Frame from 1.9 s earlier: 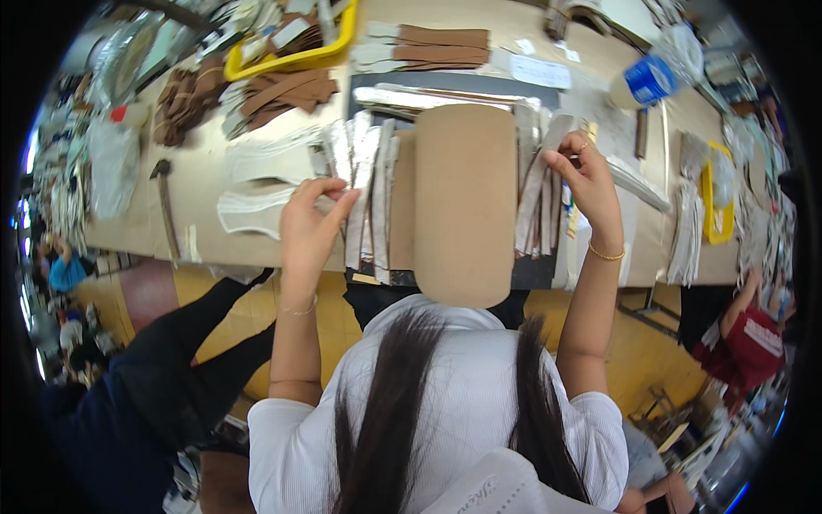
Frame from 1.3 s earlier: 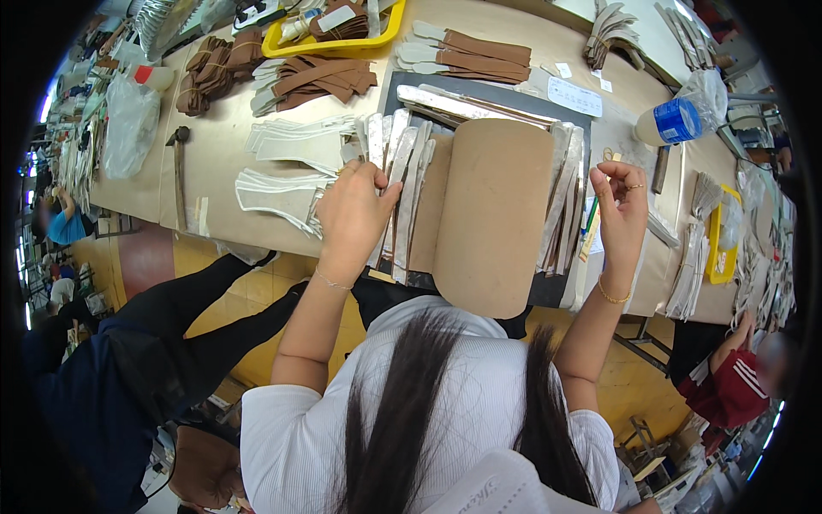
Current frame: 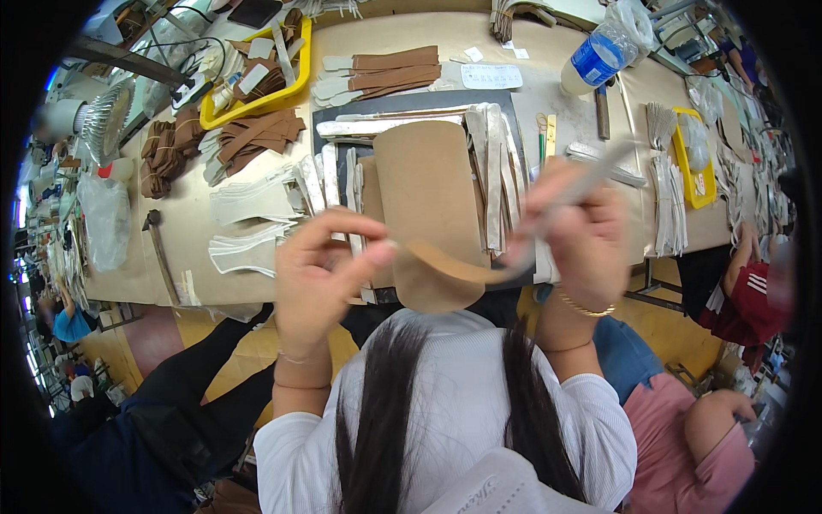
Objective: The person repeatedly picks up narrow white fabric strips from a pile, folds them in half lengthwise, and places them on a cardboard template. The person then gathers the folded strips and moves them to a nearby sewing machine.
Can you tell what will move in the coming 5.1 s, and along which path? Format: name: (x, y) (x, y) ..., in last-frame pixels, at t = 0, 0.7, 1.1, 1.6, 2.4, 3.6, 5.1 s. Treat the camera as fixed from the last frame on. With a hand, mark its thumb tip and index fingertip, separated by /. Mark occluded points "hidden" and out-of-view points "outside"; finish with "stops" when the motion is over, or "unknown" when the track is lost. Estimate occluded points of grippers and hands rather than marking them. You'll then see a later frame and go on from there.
grey-white fabric strip: (529, 244) (505, 176) hidden hidden hidden hidden hidden
grey-white fabric strip: hidden hidden hidden hidden hidden (308, 201) (489, 186)
grey-white fabric strip: hidden hidden hidden hidden hidden (295, 201) (330, 157)
grey-white fabric strip: hidden hidden hidden hidden hidden (303, 214) (351, 186)
left hand: (387, 243)/(376, 228) (331, 207)/(322, 205) (344, 212)/(325, 181) (306, 197)/(298, 186) (326, 193)/(322, 183) (302, 210)/(307, 195) (347, 203)/(350, 186)
right hand: (554, 217)/(520, 191) (502, 144)/(520, 124) (511, 146)/(513, 137) (365, 259)/(371, 235) (385, 246)/(388, 232) (353, 188)/(345, 166) (491, 150)/(486, 104)

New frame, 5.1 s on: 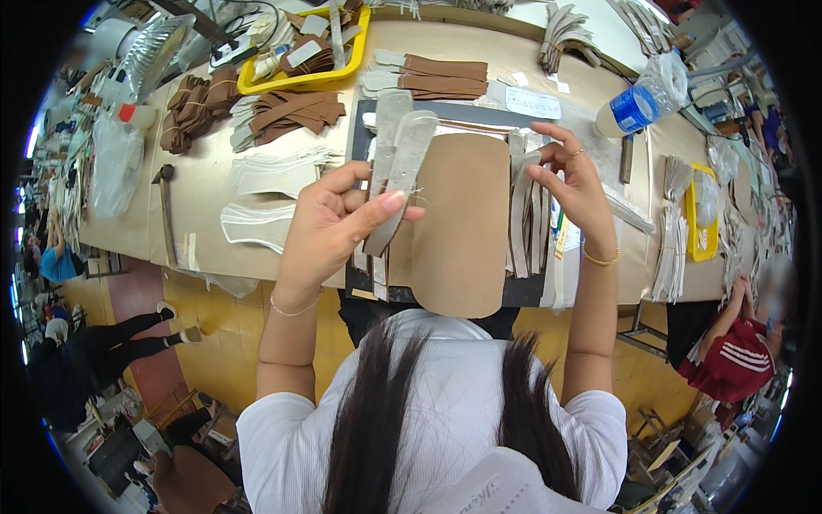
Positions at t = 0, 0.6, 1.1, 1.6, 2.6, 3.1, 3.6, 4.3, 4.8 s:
grey-white fabric strip: (384, 148) (420, 179) (448, 206) (478, 228) (568, 250) hidden hidden hidden hidden
grey-white fabric strip: (399, 180) (427, 217) (452, 236) (449, 254) (414, 213) (452, 230) (454, 244) (458, 255) (475, 256)
left hand: (394, 196)/(396, 180) (421, 230)/(425, 209) (437, 251)/(441, 217) (431, 265)/(435, 235) (405, 225)/(407, 216) (435, 242)/(434, 234) (449, 247)/(444, 251) (463, 262)/(456, 260) (475, 264)/(464, 267)
right hand: (527, 173)/(531, 129) (475, 162)/(479, 131) (472, 174)/(458, 144) (470, 209)/(452, 130) (571, 201)/(563, 147) (492, 216)/(490, 151) (494, 234)/(498, 203) (494, 265)/(498, 225) (502, 260)/(512, 240)

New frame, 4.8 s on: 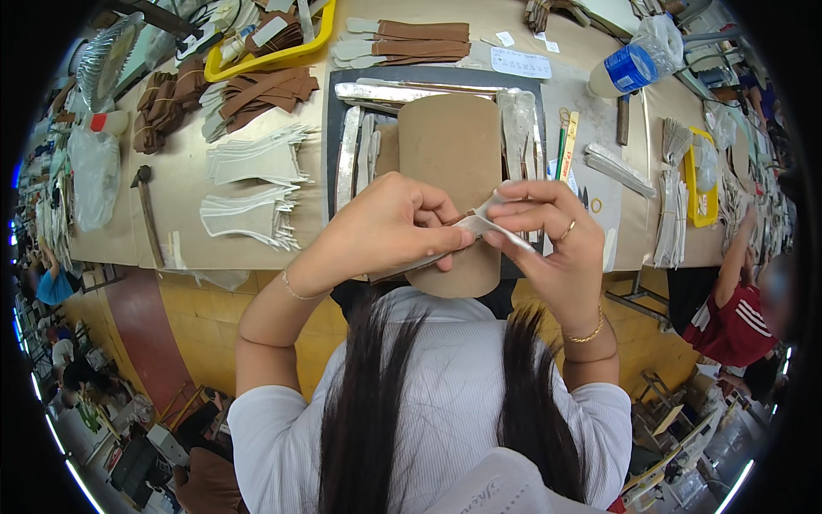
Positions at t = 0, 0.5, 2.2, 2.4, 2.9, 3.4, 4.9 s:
grey-white fabric strip: (467, 230) (462, 257) (452, 240) (461, 233) (459, 233) (454, 228) (446, 248)
left hand: (467, 239)/(456, 242) (436, 266)/(429, 265) (426, 251)/(418, 264) (428, 249)/(419, 264) (420, 257)/(408, 269) (414, 253)/(407, 263) (420, 267)/(418, 259)
right hand: (498, 233)/(508, 211) (492, 271)/(502, 252) (470, 237)/(536, 163) (443, 239)/(530, 149) (442, 238)/(500, 168) (445, 220)/(511, 147) (490, 248)/(505, 250)

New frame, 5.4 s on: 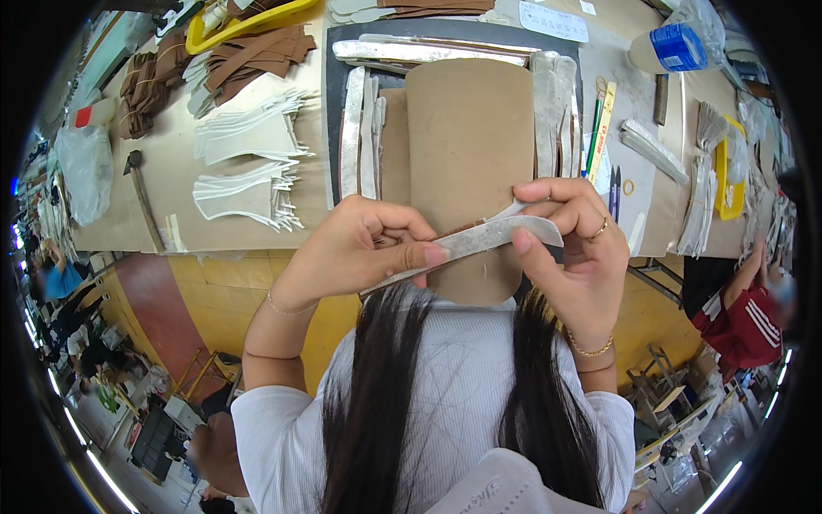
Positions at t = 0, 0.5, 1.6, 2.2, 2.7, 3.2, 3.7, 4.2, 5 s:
grey-white fabric strip: (462, 244) (472, 242) (477, 238) (479, 230) (459, 240) (457, 223) (661, 332) (549, 136) hidden
grey-white fabric strip: (351, 135) (351, 135) (351, 135) (351, 135) (351, 135) (351, 135) (351, 135) (348, 148) (492, 202)
left hand: (442, 257)/(438, 256) (450, 256)/(438, 261) (461, 248)/(427, 265) (447, 254)/(421, 264) (434, 262)/(406, 273) (432, 250)/(417, 267) (363, 158)/(348, 153) (355, 137)/(339, 135) (447, 238)/(448, 192)
right hand: (518, 232)/(536, 236) (514, 228)/(539, 233) (479, 226)/(535, 154) (455, 244)/(540, 135) (486, 195)/(508, 139) (607, 182)/(518, 181) (705, 312)/(705, 266) (564, 82)/(579, 61) (547, 165)/(584, 14)

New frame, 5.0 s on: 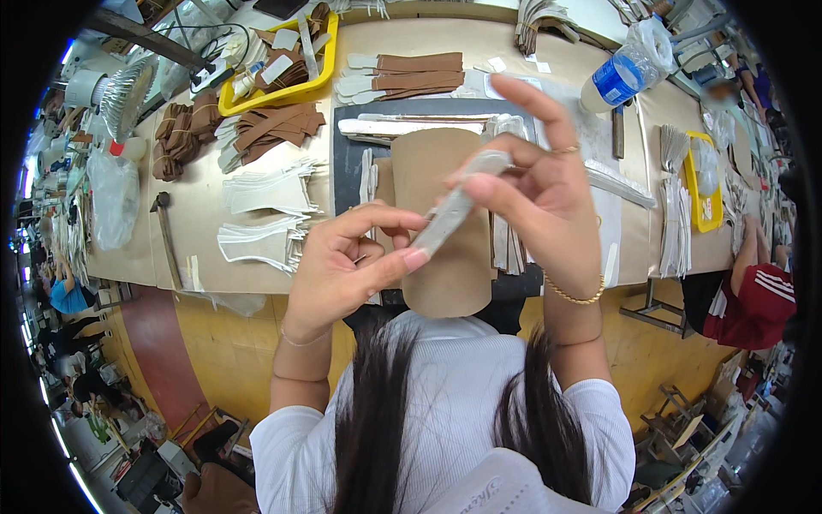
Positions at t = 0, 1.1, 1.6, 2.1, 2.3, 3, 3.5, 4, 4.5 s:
grey-white fabric strip: (443, 221) (503, 186) (498, 193) hidden hidden hidden hidden hidden hidden
grey-white fabric strip: (366, 180) (366, 180) (355, 209) (400, 201) (430, 193) (454, 204) (443, 203) (455, 203) (443, 201)
curved bundle of grey strips: (543, 22) (543, 22) (543, 22) (543, 22) (543, 22) outside outside outside hidden
left hand: (418, 256)/(419, 223) (378, 198)/(361, 194) (371, 196)/(355, 182) (385, 205)/(375, 192) (408, 204)/(398, 192) (441, 205)/(434, 197) (445, 204)/(433, 201) (463, 204)/(450, 204) (450, 203)/(438, 194)
right hand: (468, 185)/(490, 82) (516, 141)/(512, 116) (515, 150)/(511, 130) (487, 136)/(477, 114) (495, 98)/(491, 85) outside outside outside outside

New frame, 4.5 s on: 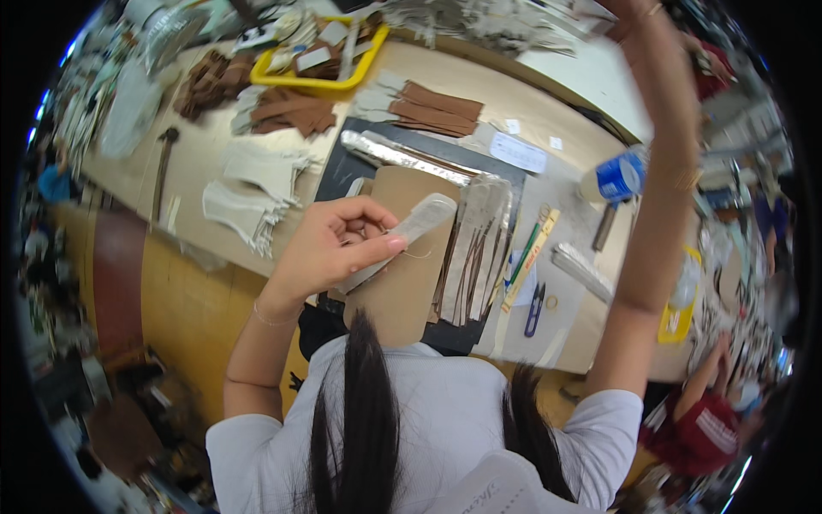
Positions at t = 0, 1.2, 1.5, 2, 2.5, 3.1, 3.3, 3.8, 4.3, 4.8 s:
grey-white fabric strip: (398, 239) (474, 247) hidden hidden hidden hidden hidden hidden hidden hidden
grey-white fabric strip: (355, 189) (345, 237) (352, 226) (369, 285) (414, 279) (471, 244) hidden hidden hidden hidden
stack of grey-white and brown strips: (475, 247) (475, 247) (475, 247) (475, 247) (475, 247) (475, 247) (475, 247) (470, 243) (474, 227) (489, 246)
left hand: (399, 243)/(394, 232) (349, 231)/(340, 218) (333, 240)/(334, 230) (375, 284)/(364, 280) (395, 290)/(397, 274) (306, 177)/(320, 172) (328, 200)/(327, 197) (364, 215)/(361, 185) (362, 217)/(360, 185) (350, 179)/(350, 141)
right hand: outside (508, 201)/(512, 182) (458, 229)/(464, 201) (465, 273)/(475, 248) (379, 314)/(412, 269) (500, 247)/(525, 232) (470, 263)/(511, 243) (439, 275)/(502, 228) (444, 274)/(498, 222) (466, 271)/(521, 225)

